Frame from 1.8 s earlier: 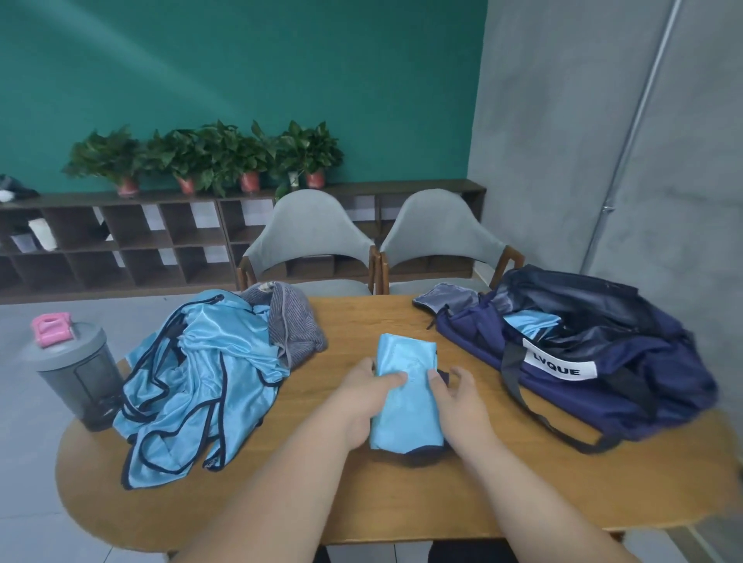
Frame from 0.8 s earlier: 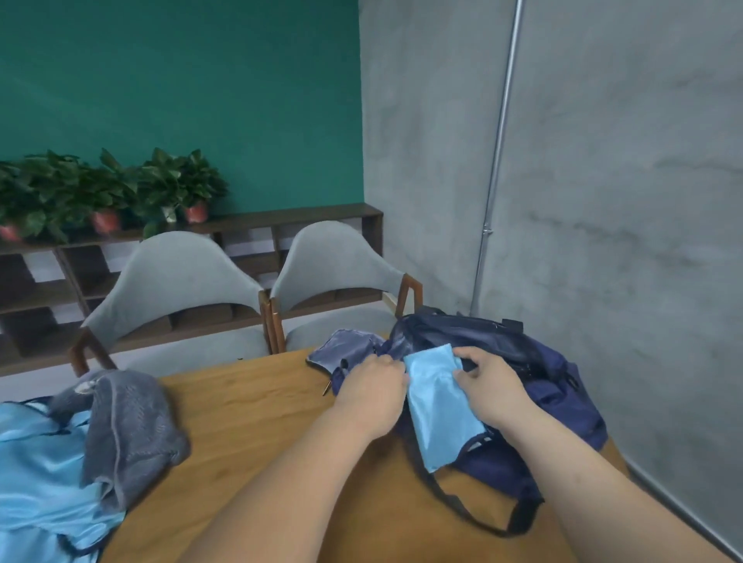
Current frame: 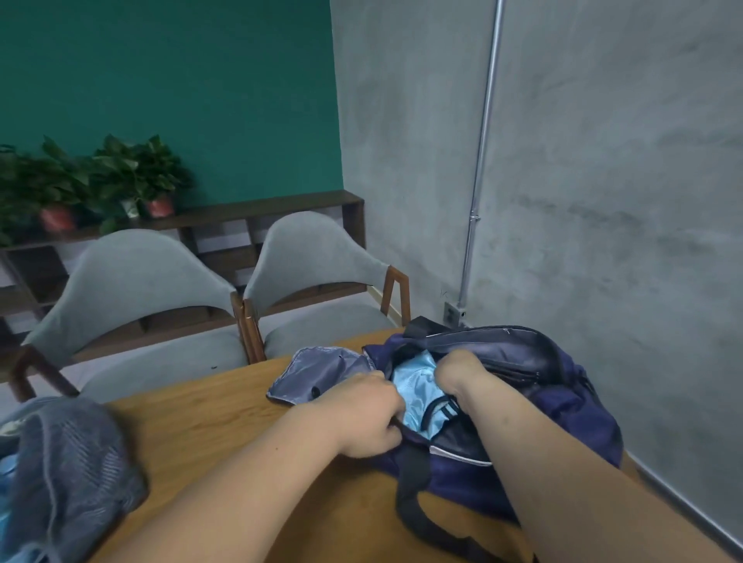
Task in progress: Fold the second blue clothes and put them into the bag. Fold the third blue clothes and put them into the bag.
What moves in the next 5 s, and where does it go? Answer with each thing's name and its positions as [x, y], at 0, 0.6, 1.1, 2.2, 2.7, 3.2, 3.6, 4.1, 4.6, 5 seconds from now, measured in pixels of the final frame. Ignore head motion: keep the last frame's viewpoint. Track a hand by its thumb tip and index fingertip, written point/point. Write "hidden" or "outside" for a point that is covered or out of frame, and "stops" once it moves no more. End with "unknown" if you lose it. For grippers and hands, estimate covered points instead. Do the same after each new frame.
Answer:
light blue sports vest: [423, 395] [422, 373] [411, 369] [432, 364] stops
navy duffel bag: [488, 418] [487, 410] [485, 414] [312, 397] stops
left hand: [395, 426]/[387, 426] [395, 369]/[408, 327] [400, 374]/[409, 335] [310, 412]/[327, 364] outside/[161, 486] outside outside outside outside outside
right hand: [444, 369]/[443, 366] [438, 353]/[438, 342] [409, 378]/[414, 354] [349, 390]/[363, 351] [191, 505]/[207, 440] outside/[7, 553] outside outside outside outside

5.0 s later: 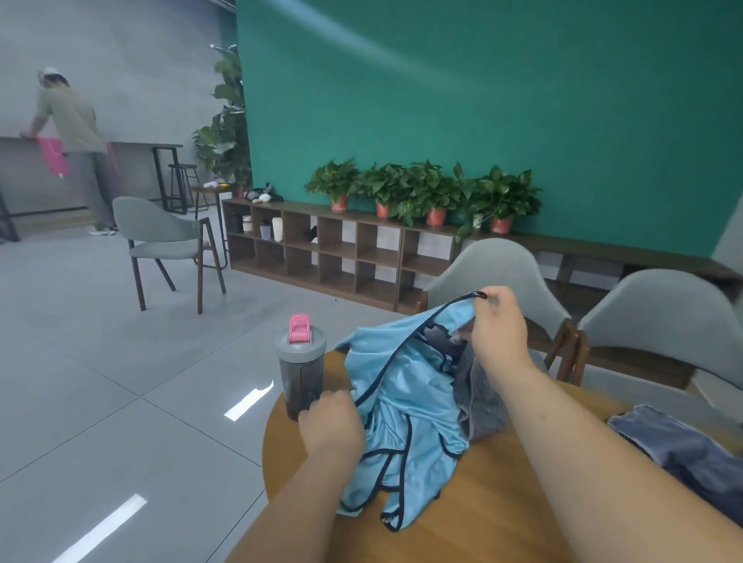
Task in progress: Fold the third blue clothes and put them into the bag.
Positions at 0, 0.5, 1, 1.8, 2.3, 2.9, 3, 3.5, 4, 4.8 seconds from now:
light blue sports vest: [395, 348] [461, 281] [600, 289] [590, 437] [578, 449] [573, 461] [574, 460] [600, 471] [595, 481] [599, 469]
left hand: [342, 414]/[346, 406] [391, 240]/[392, 246] [563, 110]/[578, 90] [580, 294]/[552, 254] [539, 511]/[523, 467] [486, 454]/[490, 449] [484, 451]/[484, 440] [519, 474]/[511, 440] [517, 529]/[542, 493] [534, 491]/[532, 481]
right hand: [480, 299]/[474, 296] [591, 229]/[591, 219] outside [616, 278]/[623, 258] [561, 517]/[560, 490] [663, 560]/[647, 530] outside/[663, 531] [584, 534]/[587, 518] [591, 527]/[603, 507] [571, 529]/[581, 522]

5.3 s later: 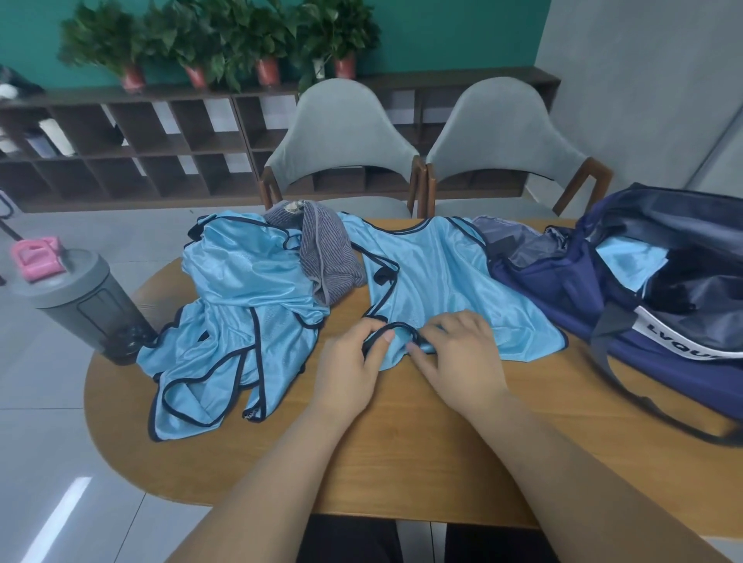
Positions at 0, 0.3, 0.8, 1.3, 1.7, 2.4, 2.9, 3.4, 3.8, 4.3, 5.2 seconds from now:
light blue sports vest: [441, 284] [435, 286] [423, 292] [423, 294] [424, 294] [425, 294] [424, 294] [419, 176] [439, 63] [449, 67] [407, 103]
left hand: [388, 331]/[387, 334] [371, 321]/[371, 325] [329, 308]/[324, 310] [331, 321]/[327, 305] [327, 316]/[320, 306] [321, 316]/[316, 300] [317, 300]/[313, 291] [258, 114]/[259, 117] outside outside outside
right hand: [410, 342]/[423, 340] [460, 319]/[460, 315] [524, 319]/[511, 313] [494, 355]/[509, 322] [532, 317]/[530, 312] [531, 317]/[531, 320] [538, 292]/[541, 290] [591, 88]/[595, 82] outside outside outside

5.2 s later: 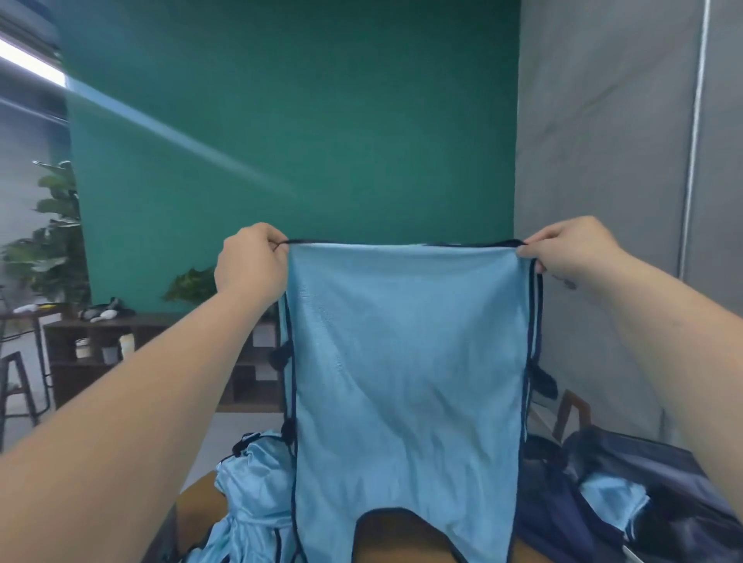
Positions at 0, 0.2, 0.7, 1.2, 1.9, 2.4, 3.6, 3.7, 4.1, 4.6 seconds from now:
light blue sports vest: [406, 389] [411, 346] [423, 442] [410, 315] [418, 524] [413, 524] outside outside outside outside
left hand: [281, 244]/[287, 242] [264, 204]/[270, 198] [292, 312]/[294, 310] [299, 251]/[299, 250] outside outside/[312, 562] outside outside outside/[305, 561] outside
right hand: [521, 248]/[525, 252] [554, 196]/[554, 199] [505, 296]/[506, 297] [526, 253]/[524, 252] outside outside outside outside outside outside

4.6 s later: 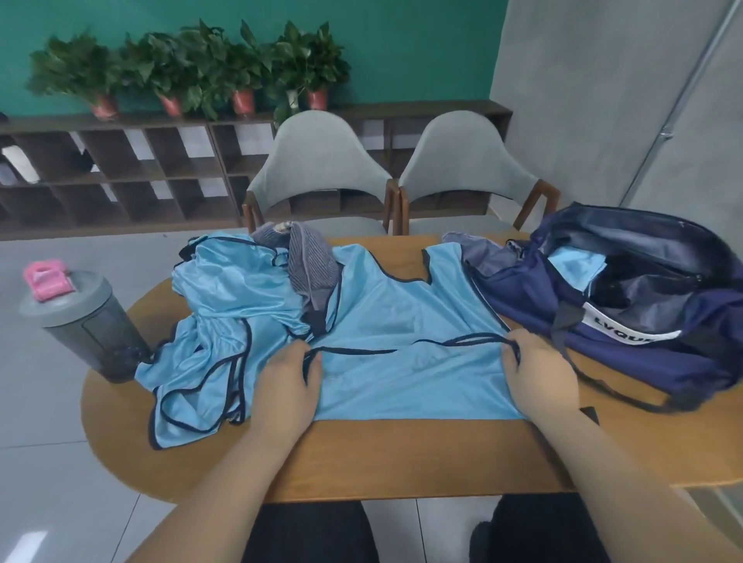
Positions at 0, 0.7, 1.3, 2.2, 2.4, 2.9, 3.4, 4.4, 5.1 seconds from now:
light blue sports vest: [409, 346] [426, 364] [434, 422] [425, 431] [425, 431] [423, 430] [408, 435] [399, 426] [397, 425]
left hand: [316, 355]/[311, 365] [331, 312]/[323, 335] [319, 382]/[315, 400] [339, 384]/[340, 360] [337, 382]/[338, 360] [339, 381]/[340, 366] [323, 341]/[323, 325] [323, 317]/[327, 292] [343, 336]/[340, 311]
right hand: [509, 345]/[509, 344] [495, 310]/[490, 308] [528, 370]/[529, 368] [486, 357]/[473, 330] [470, 340]/[481, 321] [452, 333]/[449, 309] [374, 335]/[361, 315] [360, 347]/[354, 326] [357, 344]/[350, 323]

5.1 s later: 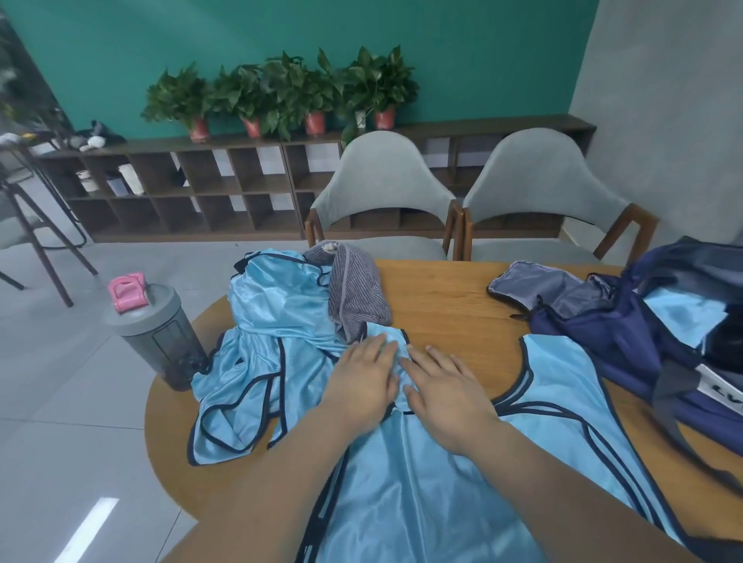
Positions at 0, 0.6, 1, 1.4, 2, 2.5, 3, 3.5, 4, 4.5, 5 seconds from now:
light blue sports vest: [447, 482] [475, 489] [477, 496] [482, 490] [472, 486] [475, 453] [469, 490] [463, 477] [454, 456] [460, 461] [463, 457]
left hand: [394, 371]/[392, 342] [408, 422]/[401, 385] [397, 428]/[385, 400] [371, 413]/[351, 418] [347, 391]/[347, 383] [364, 381]/[379, 374] [345, 386]/[355, 373] [343, 380]/[352, 364] [333, 385]/[347, 354] [387, 383]/[396, 358] [407, 385]/[392, 350]
right hand: [408, 383]/[402, 357] [538, 416]/[549, 405] [576, 417]/[585, 415] [592, 409]/[598, 402] [615, 406]/[609, 404] [583, 389]/[576, 371] [601, 397]/[593, 382] [597, 381]/[590, 367] [578, 368]/[588, 368] [552, 382]/[546, 355] [520, 384]/[515, 351]

